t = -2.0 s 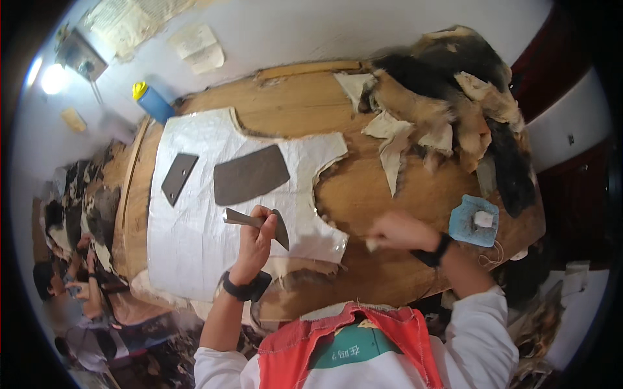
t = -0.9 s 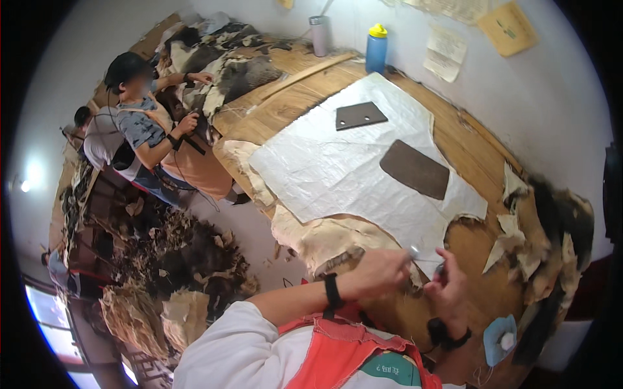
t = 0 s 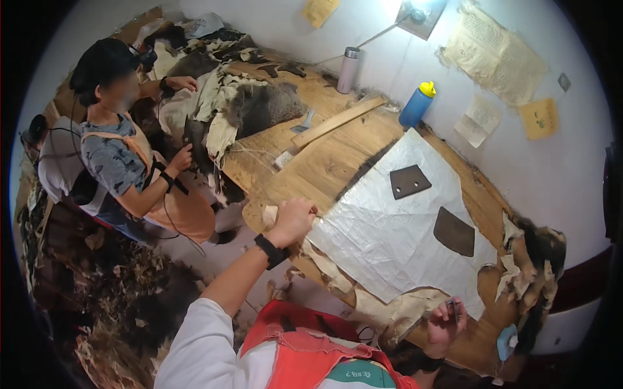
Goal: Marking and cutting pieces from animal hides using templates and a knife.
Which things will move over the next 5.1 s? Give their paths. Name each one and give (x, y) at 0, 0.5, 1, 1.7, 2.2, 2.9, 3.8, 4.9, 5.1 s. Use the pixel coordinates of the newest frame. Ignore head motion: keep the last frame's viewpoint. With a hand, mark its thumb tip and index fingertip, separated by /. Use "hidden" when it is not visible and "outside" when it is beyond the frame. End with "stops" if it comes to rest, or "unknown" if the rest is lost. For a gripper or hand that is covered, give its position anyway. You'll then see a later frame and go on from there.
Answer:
metal knife with curved blade: (455, 311) (437, 307) (405, 263) (341, 237) (342, 229) (329, 252) (451, 314) (373, 216) (324, 226)
small tan and black fur scrap: hidden hidden hidden hidden hidden (388, 203) (420, 216) stops
left hand: (313, 214)/(313, 212) (329, 219)/(325, 220) (321, 223)/(319, 226) (317, 229)/(314, 225) (314, 232)/(313, 228) (371, 154)/(378, 155) (320, 250)/(336, 245) (299, 245)/(290, 238) (296, 246)/(288, 241)
right hand: (463, 304)/(459, 302) (449, 296)/(443, 294) (415, 251)/(409, 248) (333, 228)/(335, 226) (330, 222)/(333, 223) (308, 254)/(306, 249) (446, 311)/(441, 298) (366, 203)/(353, 214) (315, 228)/(309, 231)

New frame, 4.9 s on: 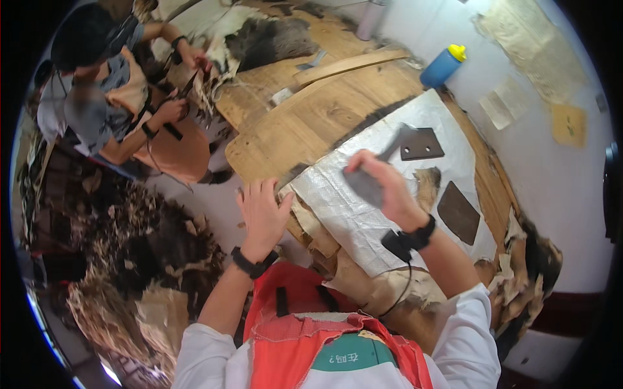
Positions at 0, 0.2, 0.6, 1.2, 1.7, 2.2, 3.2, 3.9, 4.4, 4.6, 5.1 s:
metal knife with curved blade: (375, 175) (317, 177) (309, 167) (334, 191) (403, 199) (429, 223) (334, 199) (360, 222) (399, 236) (407, 240) (413, 232)
long tan fur strip: (311, 229) (311, 229) (316, 229) (311, 226) (316, 210) (322, 215) (321, 238) (307, 225) (299, 214) (327, 209) hidden
left hand: (286, 195)/(277, 185) (283, 195)/(275, 189) (288, 194)/(285, 188) (285, 196)/(281, 194) (355, 255)/(353, 229) (376, 271)/(378, 255) (307, 220)/(305, 215) (295, 217)/(292, 210) (319, 236)/(311, 227) (319, 237)/(310, 235) (166, 255)/(167, 251)
right hand: (369, 159)/(351, 168) (305, 178)/(298, 181) (295, 179)/(291, 175) (324, 201)/(315, 200) (399, 191)/(383, 189) (427, 215)/(412, 213) (319, 204)/(313, 202) (348, 236)/(341, 235) (392, 236)/(380, 237) (403, 235)/(389, 238) (407, 225)/(396, 202)

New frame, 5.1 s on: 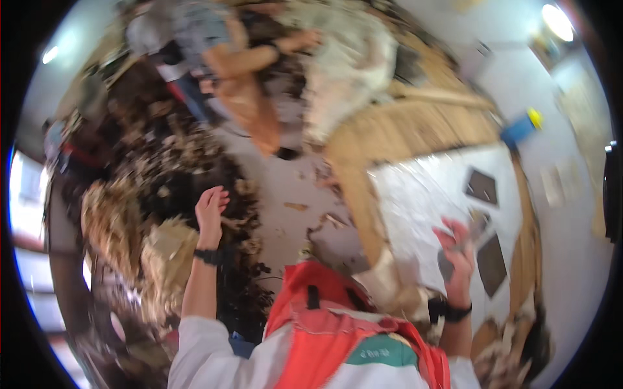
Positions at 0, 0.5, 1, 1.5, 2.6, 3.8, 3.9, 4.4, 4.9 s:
metal knife with curved blade: (454, 255) (437, 310) (453, 357) (494, 333) (464, 327) (427, 274) (465, 256) (433, 258) (472, 276)
white vest template with orange back: (443, 209) (443, 209) (443, 209) (471, 263) (456, 235) (452, 226) (453, 230) (455, 222) (487, 229)
left hand: (216, 191)/(218, 188) (390, 310)/(415, 290) (402, 308)/(420, 294) (420, 351)/(432, 347) (373, 241)/(371, 236) (380, 253)/(376, 246) (382, 252)/(377, 245) (383, 242)/(381, 238) (390, 248)/(385, 238)
right hand: (451, 246)/(449, 223) (431, 314)/(440, 302) (443, 358)/(456, 353) (486, 337)/(486, 339) (458, 331)/(461, 326) (421, 285)/(420, 277) (434, 270)/(431, 266) (429, 267)/(435, 266) (476, 271)/(483, 261)

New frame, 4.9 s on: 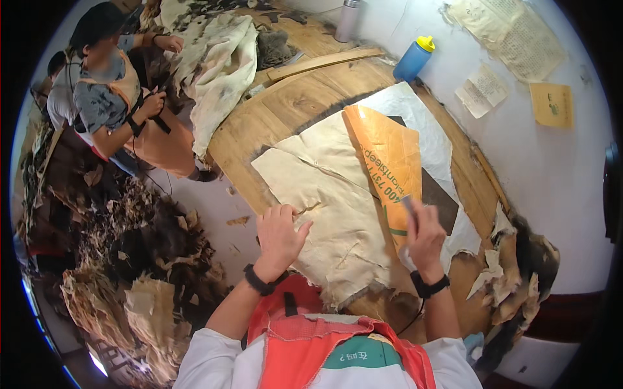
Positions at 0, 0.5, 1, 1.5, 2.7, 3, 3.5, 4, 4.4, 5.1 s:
metal knife with curved blade: (410, 222) (405, 238) stops
large cream fur hide: (331, 209) (329, 208) (332, 206) (350, 205) (337, 200) (336, 196) (334, 195) stops
left hand: (308, 225)/(298, 217) (285, 212)/(283, 206) (271, 191)/(289, 187) (317, 159)/(321, 160) (315, 229)/(300, 234) (314, 229)/(302, 233) (314, 221)/(296, 232) (323, 219)/(308, 229) (316, 216)/(301, 229) (296, 233)/(289, 235)
right hand: (413, 215)/(417, 203) (344, 273)/(345, 252) (306, 272)/(305, 252) (393, 235)/(381, 225) (324, 216)/(349, 198) (325, 218)/(348, 200) (330, 217)/(352, 200) (343, 203)/(363, 182) (347, 203)/(366, 181) (330, 223)/(356, 207)

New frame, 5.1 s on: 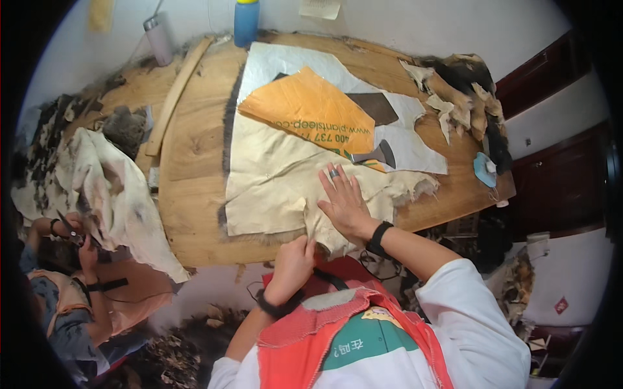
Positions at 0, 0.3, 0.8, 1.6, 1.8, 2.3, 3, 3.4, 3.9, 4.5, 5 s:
large cream fur hide: (297, 185) (304, 182) (304, 182) (307, 188) (311, 191) (312, 187) (310, 179) (315, 175) (302, 192) stops
left hand: (314, 238)/(309, 245) (292, 239)/(295, 202) (299, 237)/(292, 203) (291, 230)/(294, 224) (298, 236)/(304, 225) (294, 235)/(301, 227) (292, 166)/(293, 162) (296, 203)/(296, 201) (304, 242)/(287, 206) (299, 223)/(288, 222) (283, 223)/(278, 227)
right hand: (320, 203)/(322, 172) (313, 230)/(309, 198) (307, 242)/(311, 201) (319, 232)/(321, 227) (313, 240)/(315, 234) (344, 248)/(334, 236) (348, 138)/(335, 150) (368, 200)/(346, 181) (329, 241)/(315, 206) (338, 234)/(334, 201) (463, 187)/(472, 181)

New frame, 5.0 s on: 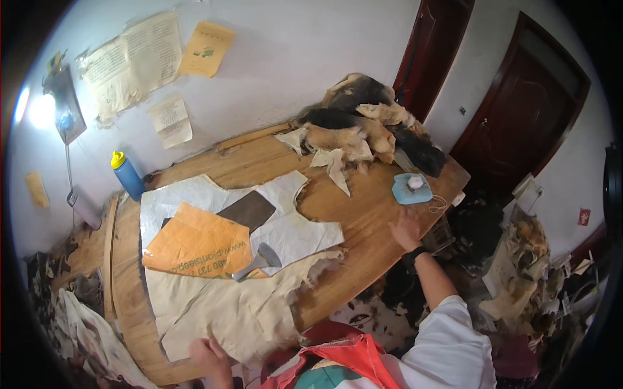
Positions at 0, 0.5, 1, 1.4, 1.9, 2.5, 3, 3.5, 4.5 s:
large black scissors: hidden hidden hidden (280, 158) (237, 309) (187, 296) (210, 327) (206, 302) (214, 290)
left hand: (213, 342)/(210, 346) (242, 345)/(213, 346) (253, 329)/(222, 332) (250, 321)/(221, 321) (233, 308)/(230, 294) (227, 344)/(212, 345) (238, 343)/(226, 345) (235, 346)/(230, 347) (235, 347)/(231, 348)
right hand: (391, 222)/(400, 210) (307, 178)/(309, 177) (321, 125)/(322, 122) (316, 145)/(309, 150) (254, 277)/(246, 293) (200, 300)/(189, 289) (221, 324)/(207, 322) (218, 299)/(194, 293) (218, 278)/(201, 274)

